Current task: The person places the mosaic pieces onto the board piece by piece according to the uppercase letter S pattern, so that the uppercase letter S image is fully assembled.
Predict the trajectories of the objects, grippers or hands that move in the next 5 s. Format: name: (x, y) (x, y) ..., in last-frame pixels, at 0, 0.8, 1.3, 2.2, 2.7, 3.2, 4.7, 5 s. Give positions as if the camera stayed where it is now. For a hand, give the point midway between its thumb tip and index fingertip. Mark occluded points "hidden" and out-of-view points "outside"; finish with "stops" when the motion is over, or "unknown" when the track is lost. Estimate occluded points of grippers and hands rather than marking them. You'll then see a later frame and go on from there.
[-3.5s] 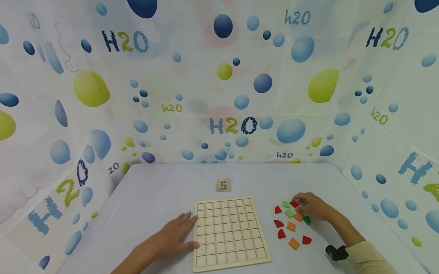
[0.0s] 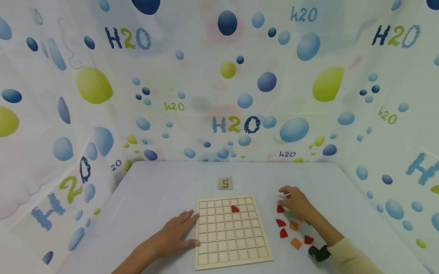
light green square mosaic piece: hidden (289, 204) (289, 202) (244, 201) (230, 208) stops
right hand: (272, 198) (282, 204) (281, 203) (238, 203) (223, 210) (221, 213) (273, 206) (274, 209)

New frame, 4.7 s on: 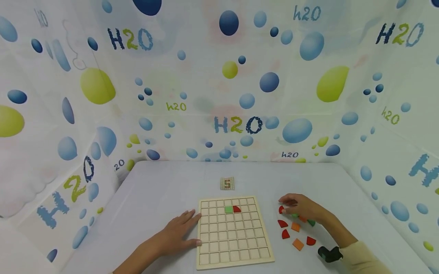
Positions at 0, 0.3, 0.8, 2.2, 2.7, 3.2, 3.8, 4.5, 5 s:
red quarter-circle mosaic piece: (281, 210) (282, 209) (276, 206) (220, 208) stops
right hand: (275, 207) (275, 210) (269, 208) (215, 211) (216, 214) (223, 209) (280, 206) (285, 212) (282, 211)

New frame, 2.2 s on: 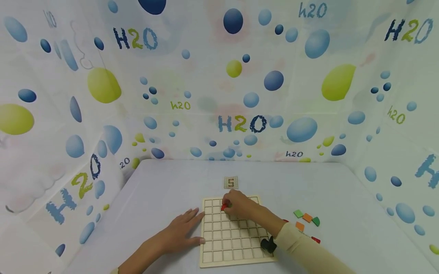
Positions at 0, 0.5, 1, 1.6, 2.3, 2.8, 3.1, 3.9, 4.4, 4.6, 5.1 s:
light green square mosaic piece: (298, 213) (298, 213) (298, 213) (298, 213) (297, 210) (293, 209) (284, 206) (235, 212) (224, 216) stops
right hand: (219, 210) (219, 212) (227, 208) (284, 206) (289, 212) (286, 210) (275, 209) (228, 214) (219, 219) stops

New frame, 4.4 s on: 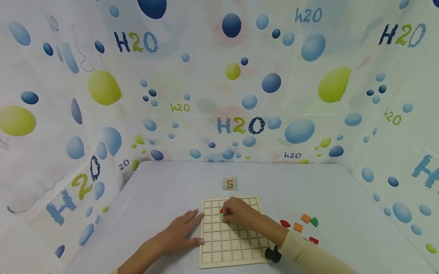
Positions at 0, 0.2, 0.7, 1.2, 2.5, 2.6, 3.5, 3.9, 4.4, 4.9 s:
red quarter-circle mosaic piece: (285, 224) (285, 224) (285, 224) hidden (281, 223) (280, 221) (280, 217) (279, 218) (268, 216) (234, 220)
right hand: (218, 220) (217, 220) (220, 221) (242, 213) (275, 223) (275, 223) (273, 220) (272, 221) (261, 218) (228, 223)

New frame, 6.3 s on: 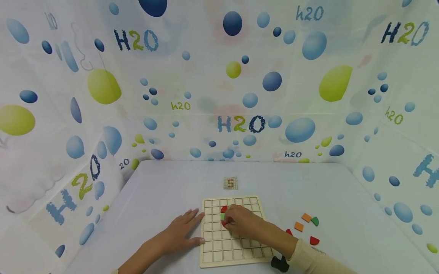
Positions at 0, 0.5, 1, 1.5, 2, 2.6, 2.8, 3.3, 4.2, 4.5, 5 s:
orange square mosaic piece: (299, 227) (299, 227) (299, 227) (299, 226) (296, 224) (272, 216) (259, 217) (237, 222) (234, 226) stops
right hand: (220, 227) (252, 212) (292, 214) (289, 227) (287, 224) (264, 216) (250, 217) (229, 224) (228, 227) (230, 226) (270, 208)

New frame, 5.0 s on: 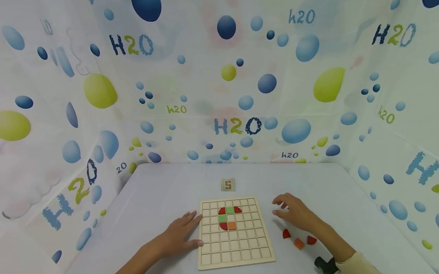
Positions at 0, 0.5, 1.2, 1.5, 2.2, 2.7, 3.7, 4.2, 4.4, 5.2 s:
dark green quarter-circle mosaic piece: (312, 220) (313, 220) (314, 218) (314, 216) (269, 214) (243, 222) (240, 224) stops
right hand: (267, 209) (304, 218) (305, 218) (305, 216) (261, 216) (235, 225) (234, 228) (240, 222) (251, 217) (293, 216)

